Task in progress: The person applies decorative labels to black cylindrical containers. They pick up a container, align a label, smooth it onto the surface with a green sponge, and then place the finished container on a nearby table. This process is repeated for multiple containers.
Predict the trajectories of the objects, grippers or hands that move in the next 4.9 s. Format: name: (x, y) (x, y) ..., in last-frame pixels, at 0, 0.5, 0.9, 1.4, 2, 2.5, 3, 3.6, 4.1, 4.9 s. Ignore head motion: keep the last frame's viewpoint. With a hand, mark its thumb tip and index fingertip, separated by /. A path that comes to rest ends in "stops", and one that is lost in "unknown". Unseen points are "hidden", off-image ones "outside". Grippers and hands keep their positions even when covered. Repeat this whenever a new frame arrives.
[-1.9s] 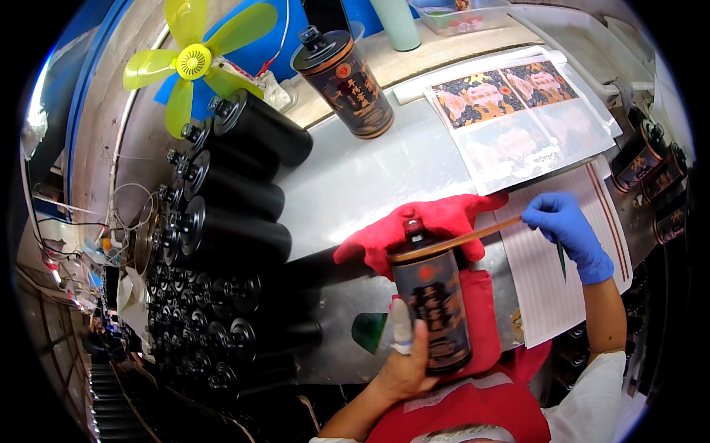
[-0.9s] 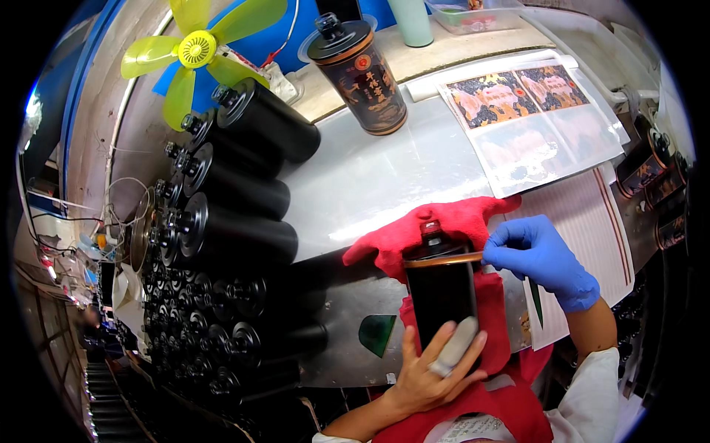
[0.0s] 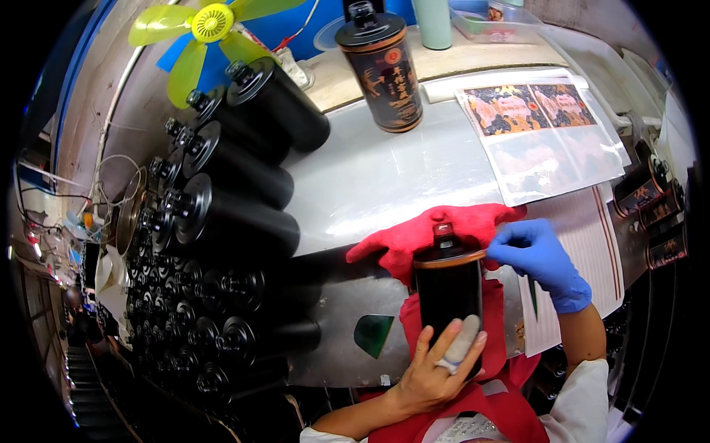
thin gold strip: (450, 261) (446, 265) (443, 264) (449, 262) (454, 261) (455, 262) (451, 264) (459, 259) (445, 257) (436, 274)
green scraper pad: (534, 297) (519, 310) (516, 307) (507, 292) (503, 293) (505, 290) (509, 294) (555, 268) (517, 265) (482, 272)
left hand: (481, 370)/(477, 337) (493, 382)/(489, 336) (484, 373)/(484, 333) (412, 288)/(376, 244) (441, 251)/(405, 213) (425, 252)/(414, 216) (459, 258)/(413, 210) (499, 324)/(423, 235) (488, 375)/(490, 332) (462, 366)/(468, 337)
right hand: (491, 252)/(490, 255) (476, 265)/(474, 266) (476, 257)/(477, 259) (477, 300)/(480, 300) (471, 300)/(476, 300) (477, 297)/(482, 297) (480, 298)/(487, 299) (557, 256)/(559, 226) (521, 260)/(529, 229) (486, 273)/(486, 243)

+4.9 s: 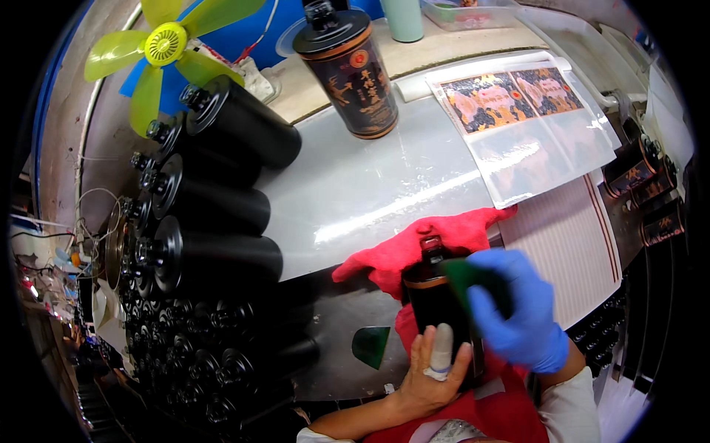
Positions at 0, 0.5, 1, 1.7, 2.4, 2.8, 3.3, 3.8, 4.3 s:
thin gold strip: (427, 282) (436, 271) (431, 268) (428, 269) (422, 273) (431, 270) (438, 267) (439, 258) (429, 258)
green scraper pad: (475, 288) (493, 272) (489, 274) (493, 272) (472, 284) (484, 282) (500, 272) (488, 280) (595, 325)
left hand: (463, 370)/(467, 344) (450, 374)/(409, 328) (452, 367)/(403, 327) (454, 390)/(438, 359) (466, 382)/(436, 342) (457, 381)/(429, 339) (453, 366)/(427, 337) (452, 371)/(409, 330) (443, 361)/(410, 329)
right hand: (479, 288)/(478, 258) (498, 260)/(502, 233) (493, 262)/(496, 237) (497, 260)/(500, 233) (480, 270)/(482, 243) (487, 266)/(490, 242) (503, 260)/(502, 236) (492, 265)/(491, 241) (615, 291)/(608, 301)

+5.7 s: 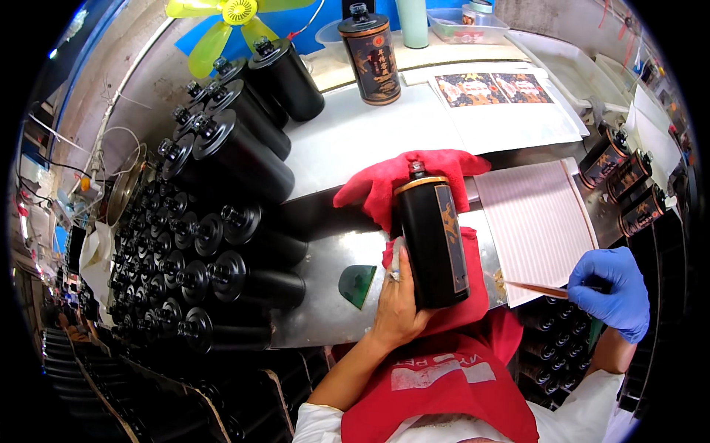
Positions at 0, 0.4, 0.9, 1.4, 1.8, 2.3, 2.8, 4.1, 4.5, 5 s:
black bottle with decorative label: (432, 240) (435, 239) (435, 239) (435, 239) (435, 239) (435, 239) (435, 239) (430, 226) (429, 237) (427, 238)
thin gold strip: (538, 289) (505, 352) (488, 298) (487, 289) (481, 292) (484, 291) (485, 290) (471, 301) (442, 313) (432, 311)
green scraper pad: (596, 327) (584, 391) (584, 294) (563, 289) (561, 286) (557, 286) (551, 284) (527, 304) (504, 324) (487, 334)
left hand: (438, 293)/(399, 246) (455, 327)/(403, 235) (404, 323)/(401, 322) (429, 308)/(421, 310) (416, 305)/(408, 300) (437, 309)/(411, 291) (433, 312)/(408, 294) (447, 298)/(461, 258) (441, 320)/(387, 256) (442, 323)/(393, 257)
right hand: (573, 290)/(578, 289) (531, 378)/(537, 360) (561, 260)/(562, 262) (544, 261)/(544, 267) (543, 258)/(543, 264) (538, 257)/(538, 264) (533, 258)/(534, 264) (503, 280)/(506, 283) (477, 304)/(479, 303) (458, 309)/(458, 307)

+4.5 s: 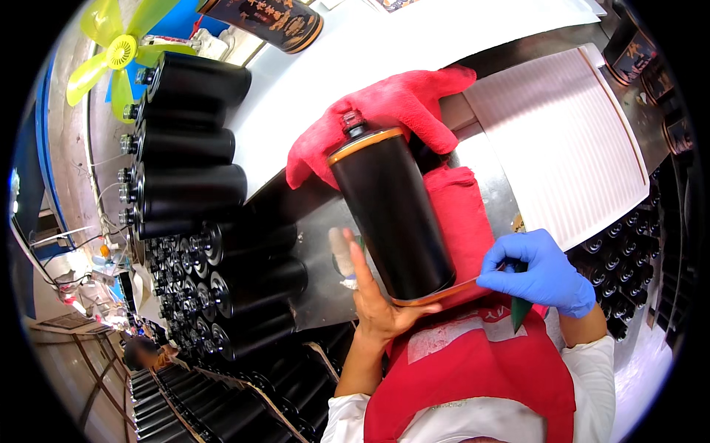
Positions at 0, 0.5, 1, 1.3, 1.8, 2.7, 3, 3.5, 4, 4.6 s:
thin gold strip: (438, 296) (422, 300) (438, 294) (438, 294) (441, 291) (441, 288) (449, 287) (430, 286) (429, 291) (427, 294)
green scraper pad: (520, 308) (493, 326) (497, 321) (506, 312) (503, 311) (454, 320) (497, 298) (484, 282) (484, 282) (475, 293)
left hand: (441, 301)/(352, 243) (445, 302)/(362, 239) (449, 281)/(405, 227) (435, 296)/(374, 238) (438, 289)/(358, 221) (458, 292)/(365, 220) (446, 275)/(399, 222) (415, 274)/(372, 229) (430, 280)/(349, 232) (429, 277)/(385, 229)
right hand: (484, 281)/(488, 276) (455, 295)/(457, 287) (461, 287)/(468, 281) (469, 274)/(477, 274) (466, 274)/(471, 276) (452, 325)/(454, 301) (496, 298)/(506, 270) (484, 276)/(491, 250) (484, 276)/(491, 250) (475, 287)/(481, 259)

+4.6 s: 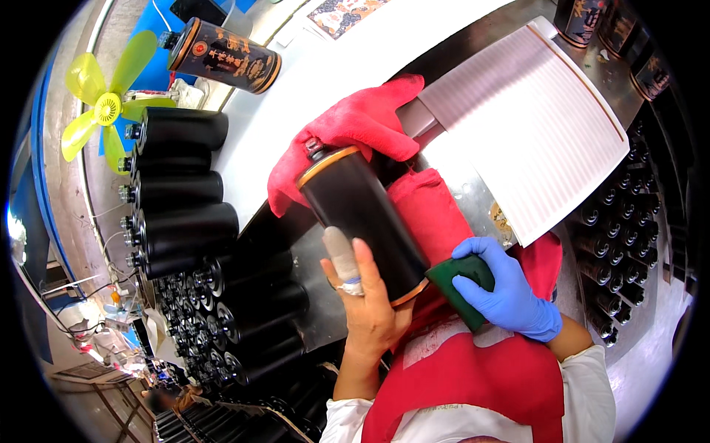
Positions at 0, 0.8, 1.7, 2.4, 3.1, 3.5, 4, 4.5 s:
black bottle with decorative label: (364, 224) (373, 221) (378, 215) (382, 216) (394, 267) (428, 276) (481, 169) (159, 143)
black cylindrical bottle: (183, 130) (183, 130) (183, 130) (183, 130) (183, 130) (194, 134) (179, 151) (336, 333)
thin gold strip: (327, 162) (332, 157) (339, 152) (336, 162) (374, 270) (405, 301) (475, 169) (139, 145)
thin gold strip: (412, 293) (421, 288) hidden (434, 277) (414, 313) (428, 277) (447, 221) (210, 178)
green scraper pad: (459, 286) (466, 275) (469, 275) (389, 148) (452, 273) (514, 405) (627, 254) (161, 124)
left hand: (415, 278)/(357, 239) (421, 286)/(337, 248) (433, 294)/(449, 287) (352, 299)/(344, 301) (270, 267)/(259, 264) (144, 113)/(131, 121) (140, 152)/(126, 156) (278, 353)/(257, 344)
right hand: (459, 280)/(460, 252) (464, 267)/(466, 241) (469, 268)/(470, 242) (329, 125)/(335, 121) (343, 251)/(378, 218) (449, 336)/(478, 325) (540, 108)/(588, 102) (106, 129)/(126, 102)

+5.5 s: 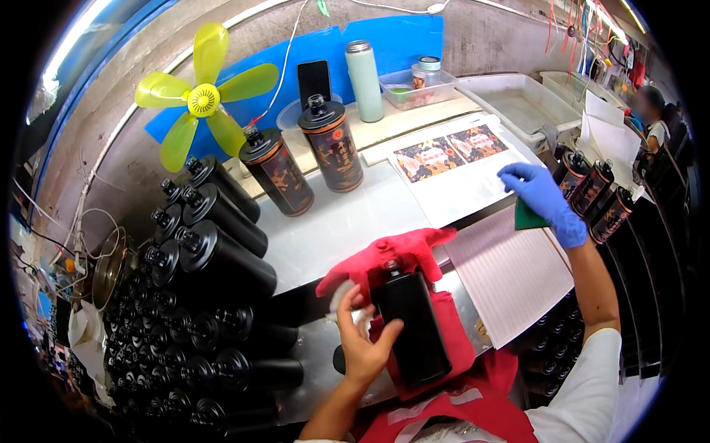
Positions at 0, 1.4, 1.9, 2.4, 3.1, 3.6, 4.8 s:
black cylindrical bottle: (412, 324) (410, 327) (408, 312) (409, 303) stops
green scraper pad: (528, 216) (483, 251) (534, 290) (499, 356) (457, 318) (451, 315) (492, 356)
ornate black and orange label: (428, 159) (461, 196) (511, 254) (439, 353) (412, 320) (407, 318) (410, 314)
left hand: (397, 321)/(357, 289) (422, 329)/(381, 298) (414, 307)/(376, 282) (352, 394)/(401, 325) (373, 298)/(373, 294) (371, 291)/(369, 293) (385, 349)/(369, 328)
right hand: (503, 179)/(501, 176) (484, 210)/(484, 214) (521, 236)/(527, 225) (457, 324)/(445, 301) (428, 279)/(428, 279) (422, 277)/(423, 277) (454, 336)/(456, 338)

